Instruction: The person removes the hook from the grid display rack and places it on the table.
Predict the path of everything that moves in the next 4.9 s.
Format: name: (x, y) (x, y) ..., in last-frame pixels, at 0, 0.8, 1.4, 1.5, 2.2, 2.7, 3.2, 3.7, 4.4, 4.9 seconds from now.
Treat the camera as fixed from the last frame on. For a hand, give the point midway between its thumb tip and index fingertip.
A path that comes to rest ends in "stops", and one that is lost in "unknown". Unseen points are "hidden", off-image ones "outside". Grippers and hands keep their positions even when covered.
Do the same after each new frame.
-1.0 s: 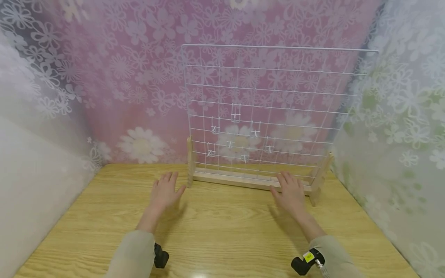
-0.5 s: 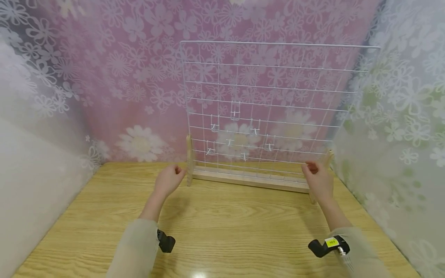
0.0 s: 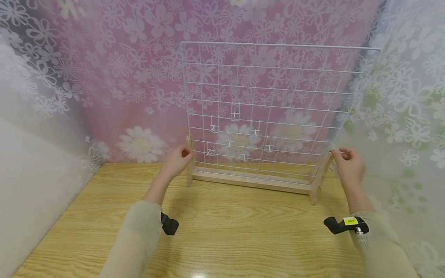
white metal hook: (215, 126) (215, 126) (215, 127) (216, 127) (216, 126) (219, 126) (220, 125) (218, 124) (230, 159) (245, 184)
left hand: (198, 154) (214, 127) (220, 126) (221, 127) (222, 127) (224, 126) (225, 126) (222, 126) (233, 163) (246, 189)

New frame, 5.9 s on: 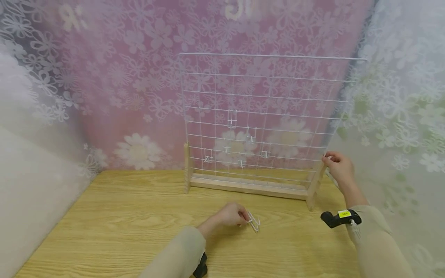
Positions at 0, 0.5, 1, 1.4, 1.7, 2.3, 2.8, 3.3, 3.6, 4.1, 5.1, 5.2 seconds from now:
left hand: (251, 222) (250, 225) (248, 219) (245, 210) (240, 197) (233, 167) (229, 138) (231, 125) (232, 121) (238, 120) stops

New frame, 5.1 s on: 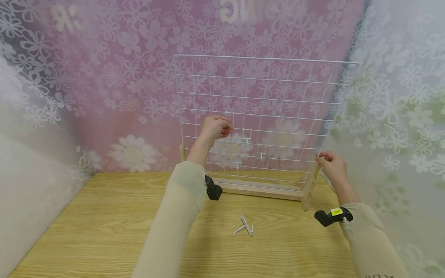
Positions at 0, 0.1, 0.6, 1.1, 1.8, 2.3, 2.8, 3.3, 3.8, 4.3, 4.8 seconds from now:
white metal hook: (230, 120) (230, 120) (230, 117) (228, 133) (229, 162) (230, 187) (228, 204) (226, 216) (225, 223) stops
left hand: (236, 122) (235, 121) (234, 121) (230, 135) (230, 168) (229, 191) (226, 207) (223, 218) (223, 225) stops

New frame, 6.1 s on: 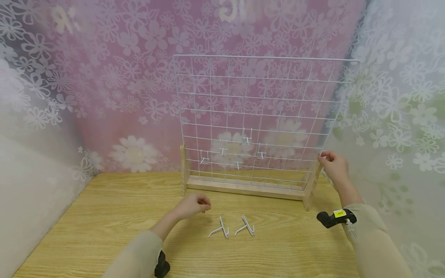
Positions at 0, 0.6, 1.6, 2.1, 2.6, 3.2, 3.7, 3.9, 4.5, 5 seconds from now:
left hand: (216, 206) (209, 179) (210, 155) (217, 149) (225, 148) (228, 150) stops

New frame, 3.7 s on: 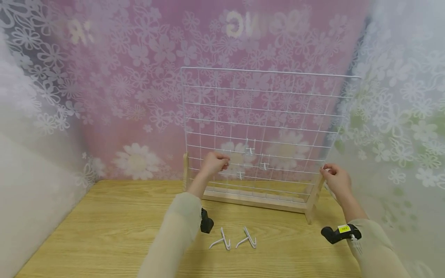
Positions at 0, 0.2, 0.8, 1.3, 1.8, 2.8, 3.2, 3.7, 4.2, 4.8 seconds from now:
white metal hook: (229, 158) (229, 159) (229, 158) (229, 157) (225, 166) (214, 190) (213, 203) (211, 219) (205, 228) (202, 236)
left hand: (234, 160) (234, 160) (233, 159) (233, 159) (229, 168) (217, 196) (213, 207) (210, 221) (206, 230) (201, 236)

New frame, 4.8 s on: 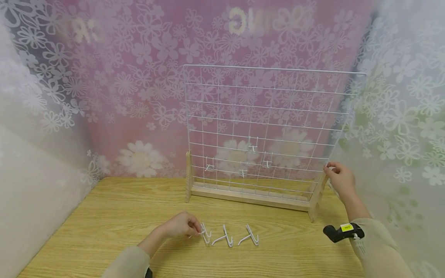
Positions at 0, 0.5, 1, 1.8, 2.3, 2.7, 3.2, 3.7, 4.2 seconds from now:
left hand: (204, 233) (204, 236) (204, 236) (203, 237) (202, 234) (204, 219) (205, 202) (209, 185) (209, 169)

